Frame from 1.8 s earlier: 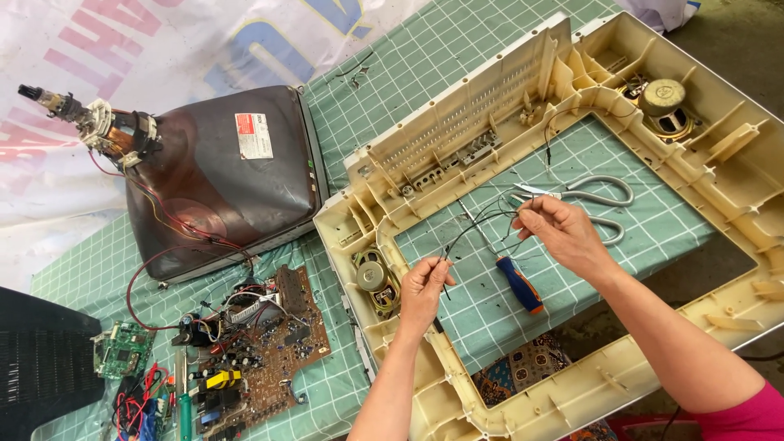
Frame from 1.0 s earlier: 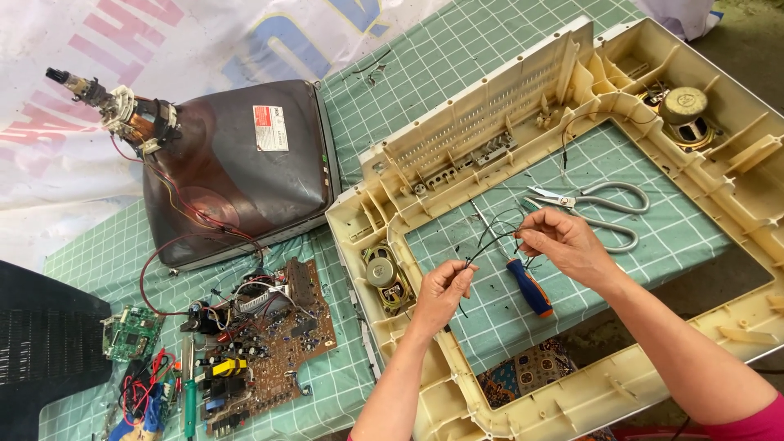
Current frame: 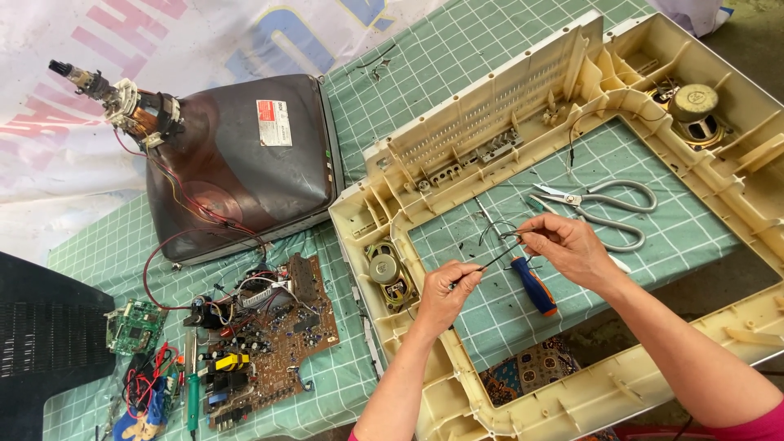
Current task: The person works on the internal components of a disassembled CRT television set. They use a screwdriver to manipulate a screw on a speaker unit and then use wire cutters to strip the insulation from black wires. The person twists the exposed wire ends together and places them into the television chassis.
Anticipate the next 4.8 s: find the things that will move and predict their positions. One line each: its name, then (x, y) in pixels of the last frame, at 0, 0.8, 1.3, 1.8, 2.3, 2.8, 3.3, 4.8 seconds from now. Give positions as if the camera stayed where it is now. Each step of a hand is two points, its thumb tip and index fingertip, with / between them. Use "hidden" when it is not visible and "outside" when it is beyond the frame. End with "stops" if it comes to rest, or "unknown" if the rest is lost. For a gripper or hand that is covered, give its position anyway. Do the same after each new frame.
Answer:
thin black wire bundle: (500, 251) (488, 273) (493, 281) (464, 263) (469, 272) (485, 274) (489, 273) (503, 257)
left hand: (482, 274)/(487, 272) (482, 267)/(479, 256) (480, 269)/(472, 268) (420, 245)/(419, 248) (444, 255)/(437, 255) (464, 261)/(457, 265) (469, 264)/(463, 267) (495, 280)/(492, 260)
right hand: (530, 237)/(522, 228) (508, 268)/(493, 255) (500, 264)/(498, 271) (524, 234)/(531, 243) (552, 230)/(556, 199) (508, 267)/(495, 254) (496, 264)/(490, 258) (504, 258)/(486, 256)

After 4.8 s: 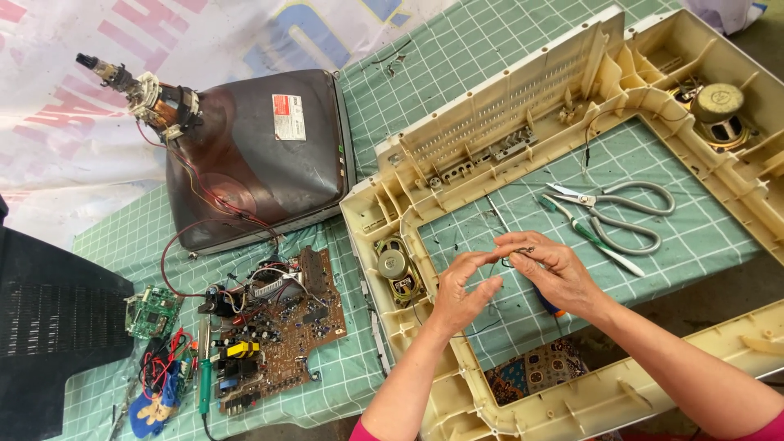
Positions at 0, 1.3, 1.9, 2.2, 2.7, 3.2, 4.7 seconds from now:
thin black wire bundle: (512, 254) (540, 254) (547, 269) (547, 281) (542, 281) (542, 272) (597, 233)
left hand: (503, 277)/(501, 257) (445, 329)/(447, 338) (423, 368)/(415, 378) (409, 379)/(411, 371) (403, 388)/(401, 398) (394, 382)/(396, 376) (454, 303)/(461, 298)
right hand: (512, 255)/(494, 252) (614, 193)/(602, 196) (644, 184)/(635, 187) (655, 179)/(643, 181) (662, 176)/(651, 180) (664, 170)/(652, 173) (708, 150)/(690, 153)

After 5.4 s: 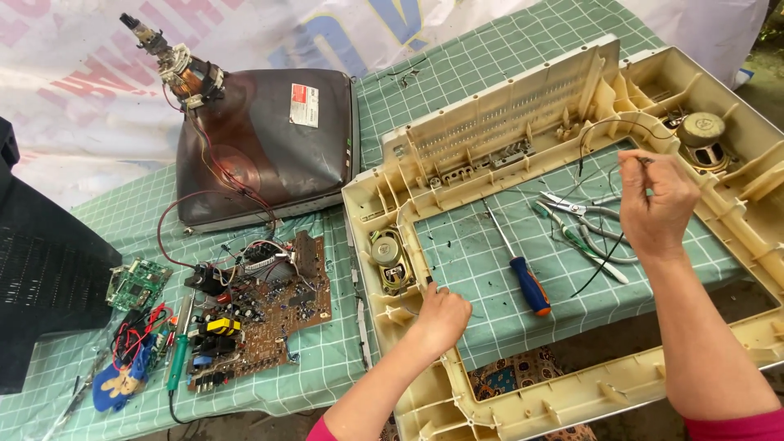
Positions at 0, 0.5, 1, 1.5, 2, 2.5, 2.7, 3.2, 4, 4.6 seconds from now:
thin black wire bundle: (588, 227) (506, 228) (484, 253) (511, 261) (519, 265) (511, 267) (510, 272) (491, 250) (477, 243) (481, 253)
speaker lead with black tip: (606, 120) (606, 120) (606, 120) (606, 120) (596, 140) (724, 140) (738, 177) (572, 144) stops
left hand: (453, 315)/(453, 318) (458, 254)/(468, 249) (475, 257)/(481, 263) (464, 263)/(465, 273) (462, 261)/(460, 273) (462, 260)/(460, 270) (461, 259)/(462, 267) (445, 241)/(450, 249) (467, 252)/(469, 257) (473, 251)/(472, 264)
right hand: (630, 160)/(621, 166) (531, 220)/(524, 215) (491, 246)/(496, 247) (532, 210)/(534, 208) (543, 172)/(556, 159) outside outside (562, 236)/(564, 200) (485, 249)/(477, 227) (491, 253)/(487, 255)

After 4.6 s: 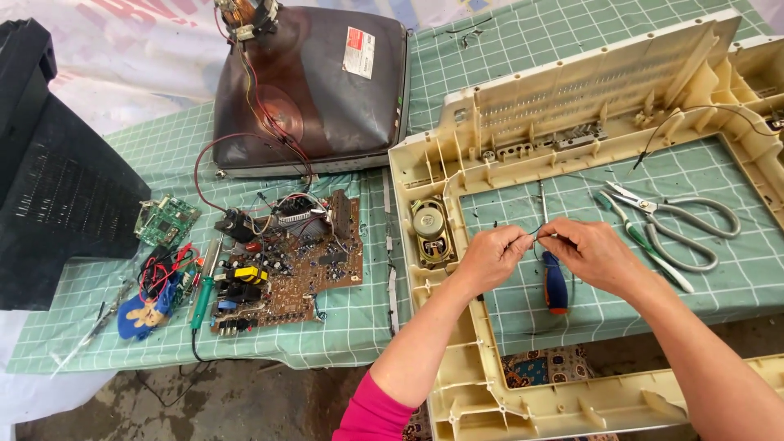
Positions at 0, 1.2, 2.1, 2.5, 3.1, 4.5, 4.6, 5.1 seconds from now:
thin black wire bundle: (537, 239) (536, 242) (543, 252) (539, 255) (539, 251) (538, 249) (538, 247) (536, 243)
blue and orange screwdriver: (550, 254) (515, 234) stops
left hand: (529, 235)/(525, 249) (521, 244)/(528, 241) (525, 248)/(528, 243) (524, 251)/(529, 244) (526, 252)/(529, 249) (525, 246)/(532, 247) stops

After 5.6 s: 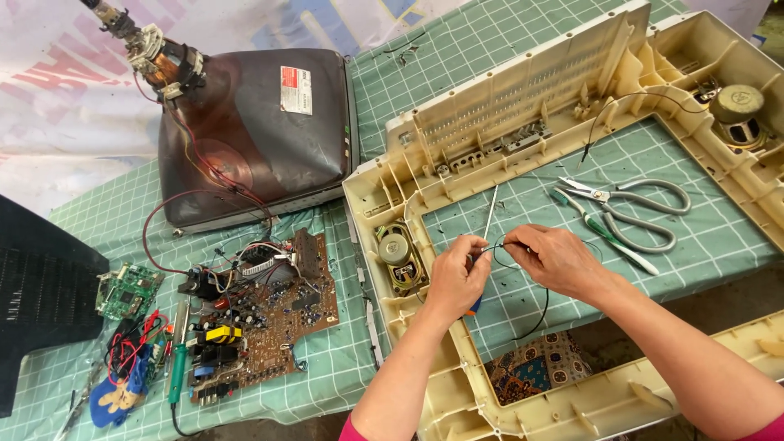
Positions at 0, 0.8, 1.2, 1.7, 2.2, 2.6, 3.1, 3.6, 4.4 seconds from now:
left hand: (487, 253)/(486, 246) (501, 254)/(492, 249) (496, 255)/(492, 256) (496, 257)/(493, 244) (494, 256)/(494, 252) (490, 259)/(488, 256) (500, 257)/(489, 245) (496, 255)/(497, 251) (491, 253)/(498, 263)

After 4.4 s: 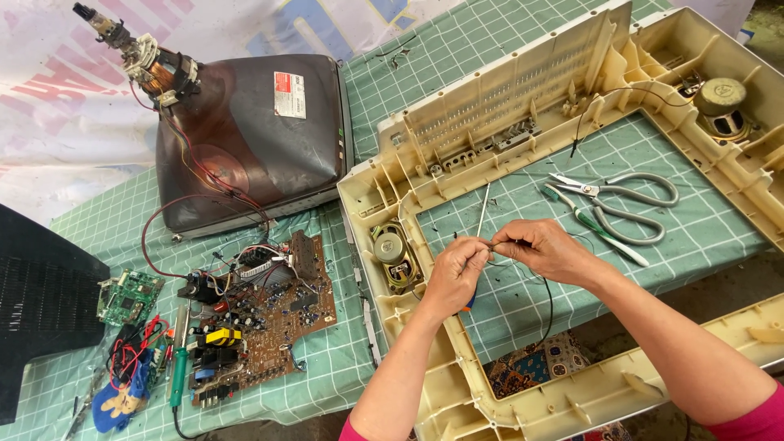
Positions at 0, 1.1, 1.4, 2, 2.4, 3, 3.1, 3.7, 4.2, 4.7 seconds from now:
thin black wire bundle: (499, 245) (498, 242) (498, 243) (539, 244) (534, 220) (505, 223) (493, 244) (490, 240) stops
left hand: (485, 250)/(492, 260) (480, 247)/(488, 245) (482, 249)/(490, 245) (512, 273)/(509, 264) (472, 240)/(475, 246) (474, 243)/(476, 245) (480, 247)/(484, 246) (475, 248)/(480, 244) (470, 243)/(473, 236) (477, 247)/(481, 247)
right hand: (498, 248)/(499, 255) (500, 245)/(499, 251) (502, 246)/(499, 247) (546, 188)/(540, 189) (567, 174)/(565, 177) (513, 222)/(508, 197) (495, 242)/(489, 230) (502, 239)/(493, 239) (508, 230)/(501, 233) (507, 233)/(498, 237)

